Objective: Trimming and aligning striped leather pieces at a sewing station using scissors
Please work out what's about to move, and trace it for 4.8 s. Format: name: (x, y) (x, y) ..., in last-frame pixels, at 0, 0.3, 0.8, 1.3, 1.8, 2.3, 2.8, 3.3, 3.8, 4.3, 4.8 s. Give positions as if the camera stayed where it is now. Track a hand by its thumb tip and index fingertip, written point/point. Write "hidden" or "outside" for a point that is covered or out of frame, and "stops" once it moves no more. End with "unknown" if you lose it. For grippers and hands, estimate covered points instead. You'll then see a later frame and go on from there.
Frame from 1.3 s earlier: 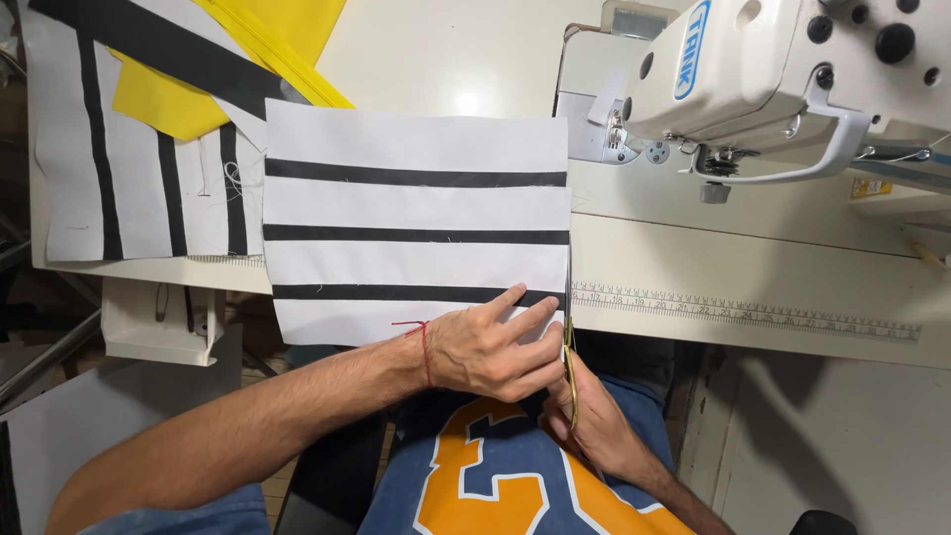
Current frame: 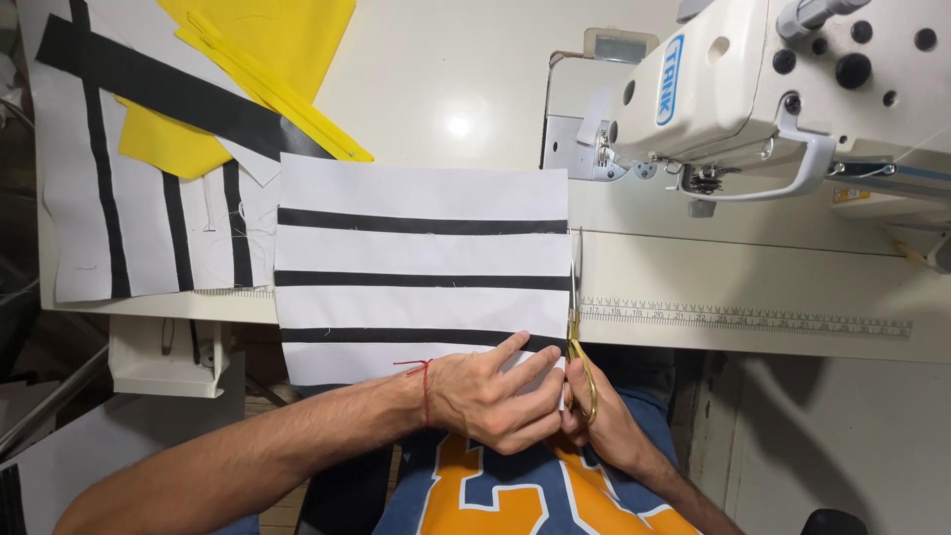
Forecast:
white panel with black stripes: (423, 278) (424, 277) (422, 278) (417, 280) (422, 276) (420, 273) (424, 278) (435, 263) (445, 266) (369, 176) (285, 101)
gold-handled scissors: (575, 339) (575, 339) (575, 338) (571, 338) (579, 320) (640, 307) (746, 225) (753, 229) stops
left hand: (555, 412)/(549, 400) (558, 416)/(546, 407) (549, 415)/(543, 404) (546, 415)/(537, 408) (544, 414)/(536, 405) (548, 402)/(543, 386) (492, 394)/(485, 401) (493, 353)/(507, 346) (508, 391)/(505, 353) (278, 240)/(308, 195) (165, 1)/outside
right hand: (575, 359)/(566, 389) (566, 364)/(547, 375) (575, 359)/(567, 394) (550, 360)/(549, 380) (564, 342)/(554, 367) (614, 365)/(598, 338) (742, 265)/(743, 228) (652, 239)/(659, 192) (582, 310)/(522, 288) (567, 245)/(528, 205) (518, 156)/(456, 111)

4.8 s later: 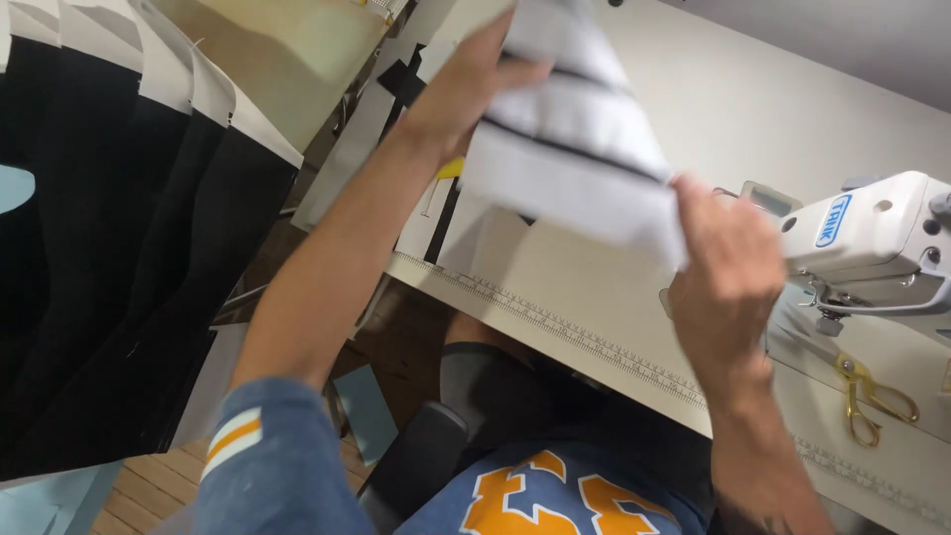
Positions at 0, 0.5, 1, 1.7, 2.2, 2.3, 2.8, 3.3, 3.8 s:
white panel with black stripes: (572, 141) (663, 102) (677, 113) stops
white panel with black stripes: (441, 215) (441, 215) (401, 170) (385, 187) (458, 141) (505, 141) (868, 391) (625, 472) (597, 350)
yellow zipper strip: (509, 141) (509, 141) (511, 132) (602, 135) (581, 241) (616, 220) (777, 363) (643, 237) hidden
black leather strip: (401, 82) (401, 82) (401, 82) (459, 168) (503, 175) (503, 175) (503, 175) (503, 175) hidden
yellow fabric piece: (450, 168) (450, 168) (450, 168) (484, 142) (565, 183) stops
small white strip: (479, 179) (479, 179) (479, 179) (446, 133) (498, 180) (498, 180) (498, 180) (498, 180) hidden
left hand: (551, 73)/(569, 23) (449, 60)/(446, 57) (399, 207)/(342, 156) (345, 170)/(324, 139) (349, 31)/outside outside (658, 139)/(695, 68) (499, 404)/(504, 371) (736, 369)/(802, 311)
right hand: (721, 215)/(687, 177) (688, 193)/(666, 146) (548, 195)/(546, 163) (607, 138)/(617, 150) (580, 212)/(586, 204) (615, 208)/(612, 207) (775, 335)/(774, 314) (649, 252)/(634, 249) (714, 370)/(687, 294)

